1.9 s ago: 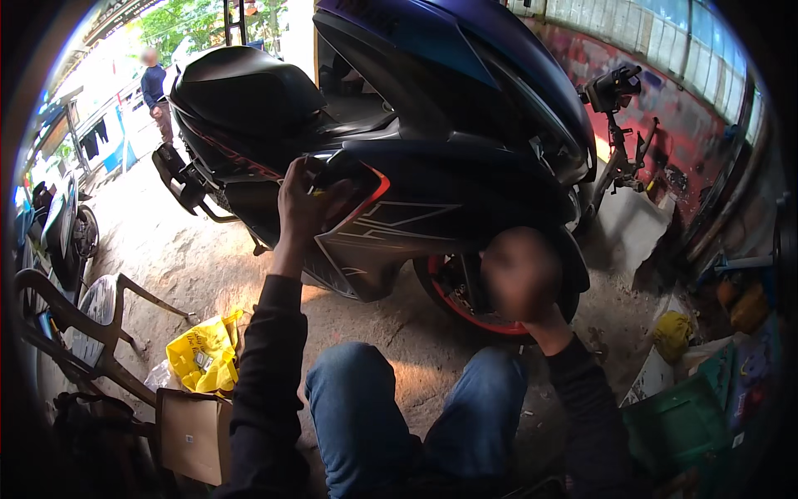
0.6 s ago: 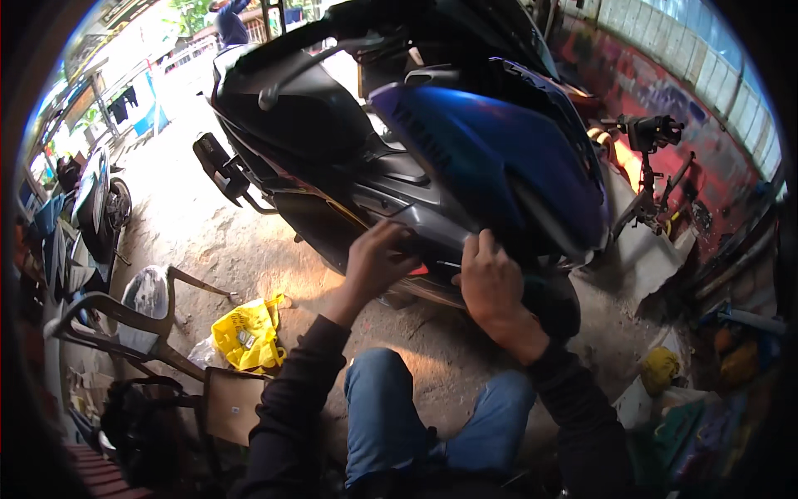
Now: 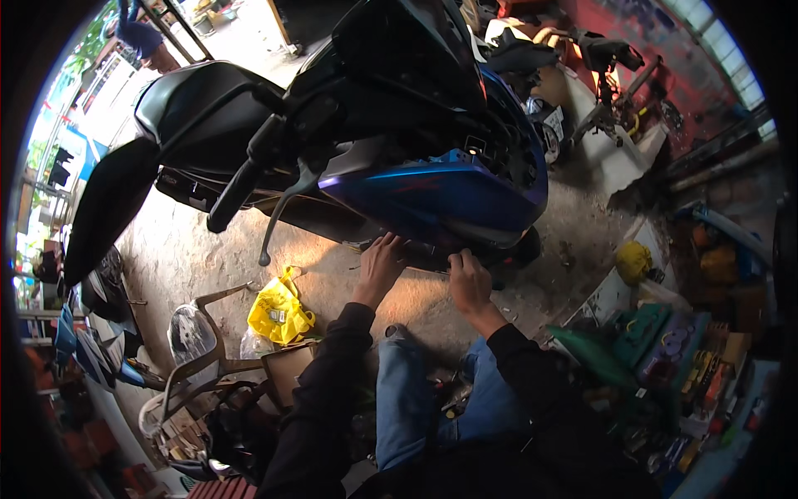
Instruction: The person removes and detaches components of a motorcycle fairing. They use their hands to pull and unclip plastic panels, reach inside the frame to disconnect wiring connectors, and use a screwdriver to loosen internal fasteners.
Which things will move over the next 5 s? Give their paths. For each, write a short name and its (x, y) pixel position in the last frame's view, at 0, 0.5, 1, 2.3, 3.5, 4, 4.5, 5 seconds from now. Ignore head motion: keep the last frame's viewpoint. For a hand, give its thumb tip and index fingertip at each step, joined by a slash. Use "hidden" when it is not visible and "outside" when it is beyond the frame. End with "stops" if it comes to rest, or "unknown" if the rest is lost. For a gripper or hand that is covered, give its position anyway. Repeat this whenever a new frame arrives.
metal hex key: hidden hidden hidden hidden (334, 136) (363, 201) hidden hidden
left hand: (408, 258)/(407, 241) (397, 273)/(399, 252) (355, 250)/(351, 238) (342, 214)/(350, 206) (355, 176)/(358, 146) (362, 224)/(376, 207) (354, 229)/(363, 218) (367, 226)/(377, 222)
right hand: (455, 265)/(455, 259) (458, 269)/(457, 265) (405, 238)/(419, 199) (381, 226)/(383, 182) (405, 174)/(416, 164) (381, 210)/(377, 204) (370, 221)/(371, 218) (370, 232)/(385, 225)

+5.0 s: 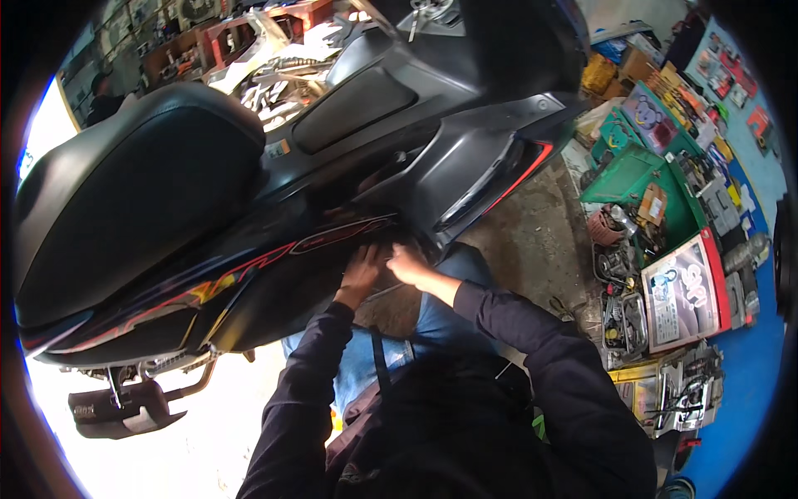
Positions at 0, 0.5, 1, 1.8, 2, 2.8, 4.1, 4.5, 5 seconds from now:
black side fairing panel with red stripe: (514, 181) (514, 181) (511, 181) (513, 172) (515, 173) (525, 166) (543, 159) stops
blue Yamaha fairing panel: (574, 19) (574, 19) (574, 19) (574, 19) (574, 19) (574, 19) outside outside outside
left hand: (375, 265)/(382, 248) (417, 207)/(411, 194) (485, 160)/(482, 129) (488, 126)/(485, 108) (484, 123)/(481, 108) (515, 115)/(523, 93) (553, 29)/outside outside outside
right hand: (391, 260)/(396, 241) (430, 187)/(422, 172) (525, 167)/(529, 128) (540, 143)/(544, 119) (544, 144)/(547, 124) (545, 153)/(563, 113) (577, 68)/(598, 21) (581, 62)/(592, 13) (594, 63)/(592, 13)

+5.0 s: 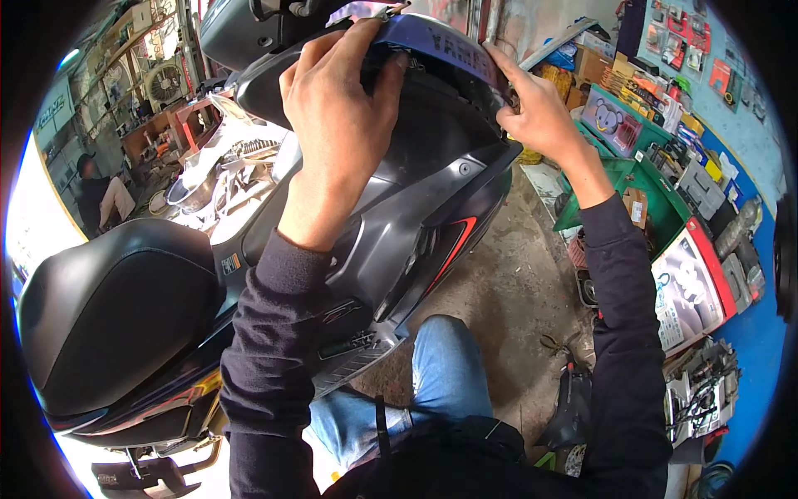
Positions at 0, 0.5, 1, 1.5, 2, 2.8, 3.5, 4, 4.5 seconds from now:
black side fairing panel with red stripe: (449, 252) (449, 252) (449, 252) (445, 245) (442, 248) (436, 254) (442, 250) (462, 233) (466, 240)
left hand: (399, 62)/(379, 25) (401, 59)/(385, 18) (404, 66)/(375, 22) (409, 186)/(352, 161) (409, 187)/(353, 161) (408, 186)/(362, 164) (414, 191)/(373, 166) (393, 229)/(380, 206) (392, 232)/(389, 210)
right hand: (506, 110)/(490, 51) (512, 115)/(498, 50) (499, 145)/(507, 99) (467, 225)/(467, 191) (466, 222)/(489, 167) (465, 223)/(451, 209) (472, 228)/(455, 213) (428, 294)/(414, 281) (441, 295)/(430, 289)

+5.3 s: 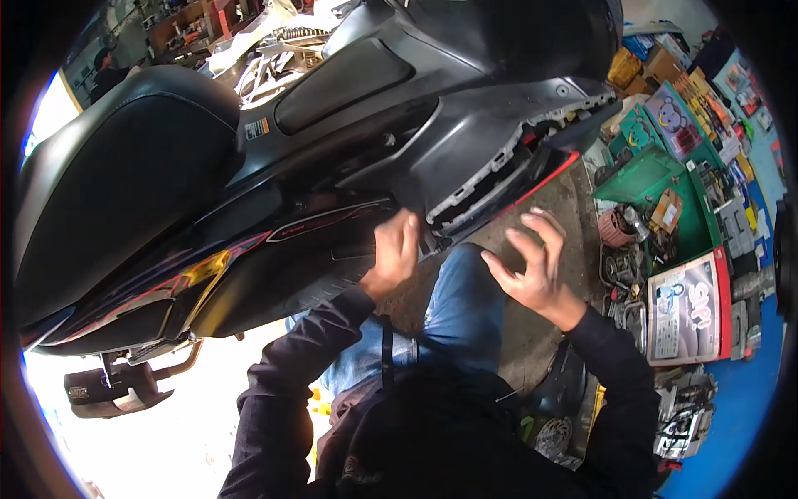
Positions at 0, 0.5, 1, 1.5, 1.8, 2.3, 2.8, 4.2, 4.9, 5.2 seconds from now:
black side fairing panel with red stripe: (524, 185) (513, 177) (529, 185) (535, 187) (541, 195) (541, 187) (558, 189) (526, 186) (536, 191) (541, 194)
green-handled screwdriver: (353, 253) (353, 253) (353, 253) (353, 253) (353, 253) (353, 253) (353, 253) (353, 253) (353, 253) (337, 254)
left hand: (420, 225)/(418, 222) (440, 260)/(433, 244) (427, 261)/(425, 251) (444, 252)/(455, 247) (431, 247)/(441, 247) (431, 254)/(441, 253) (437, 273)/(443, 268) (429, 254)/(440, 262) (407, 262)/(409, 256) (369, 255)/(370, 238)
right hand: (489, 250)/(507, 229) (437, 249)/(470, 203) (441, 244)/(449, 235) (443, 251)/(449, 239) (440, 251)/(442, 247) (456, 226)/(455, 227) (462, 228)/(464, 229) (433, 220)/(426, 222) (427, 225)/(421, 227) (426, 226)/(419, 229)

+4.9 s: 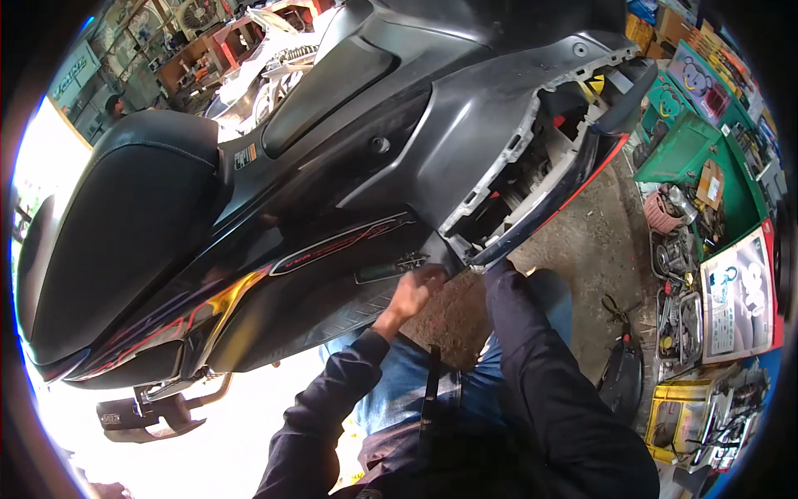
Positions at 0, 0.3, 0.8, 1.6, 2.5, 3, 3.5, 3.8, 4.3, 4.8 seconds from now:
black side fairing panel with red stripe: (576, 181) (582, 183) (577, 177) (501, 161) stops
green-handled screwdriver: (380, 271) (361, 276) (408, 294) (501, 325) (505, 253) (454, 258) (451, 258) (450, 261) stops
left hand: (440, 278)/(443, 270) (399, 273)/(398, 254) (388, 273)/(400, 257) (498, 303)/(492, 292) (487, 266)/(479, 250) (437, 254)/(435, 247) (431, 258)/(427, 248) (434, 259)/(429, 249) (425, 258)/(420, 252) (423, 256)/(423, 252)
right hand: (463, 232)/(457, 235) (462, 233)/(456, 237) (464, 239)/(458, 244) (490, 279)/(484, 282) (504, 239)/(494, 239) (459, 251)/(447, 247) (448, 250)/(441, 245) stops

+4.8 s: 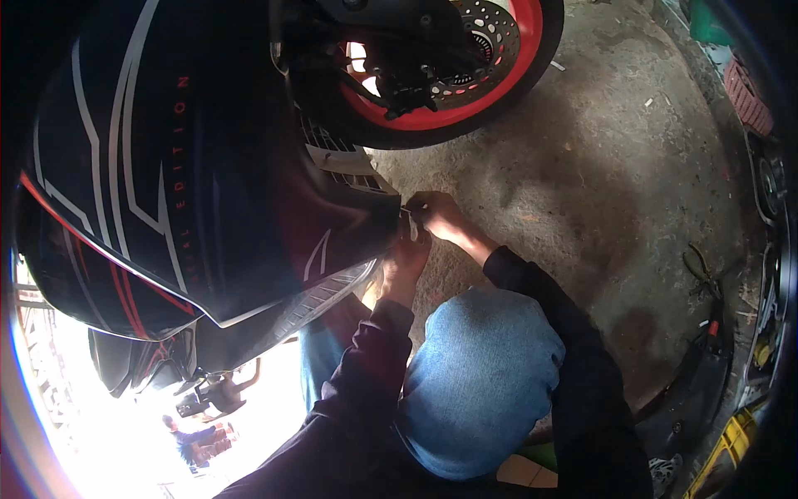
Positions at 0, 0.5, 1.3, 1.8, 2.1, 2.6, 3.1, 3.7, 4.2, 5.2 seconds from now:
black side fairing panel with red stripe: (175, 168) (175, 168) (175, 168) (175, 170) (169, 173) (163, 191) (157, 220) (150, 211) (200, 185) (209, 169)
green-handled screwdriver: (411, 226) (410, 200) (407, 176) hidden hidden hidden hidden (451, 277) (454, 286) (471, 282)
left hand: (395, 221)/(398, 214) (394, 221)/(394, 209) (401, 225)/(401, 214) (397, 228)/(403, 222) (400, 230)/(410, 221) (396, 260)/(409, 250) (352, 242)/(346, 225) (373, 247)/(394, 227) (366, 251)/(379, 232) (362, 252)/(375, 236)
right hand: (414, 209)/(407, 208) (408, 206)/(401, 194) (392, 193)/(403, 196) (398, 225)/(384, 189) (398, 249)/(380, 185) (402, 245)/(381, 183) (402, 239)/(385, 181) (410, 237)/(410, 217) (426, 227)/(431, 215) (443, 219)/(443, 217)

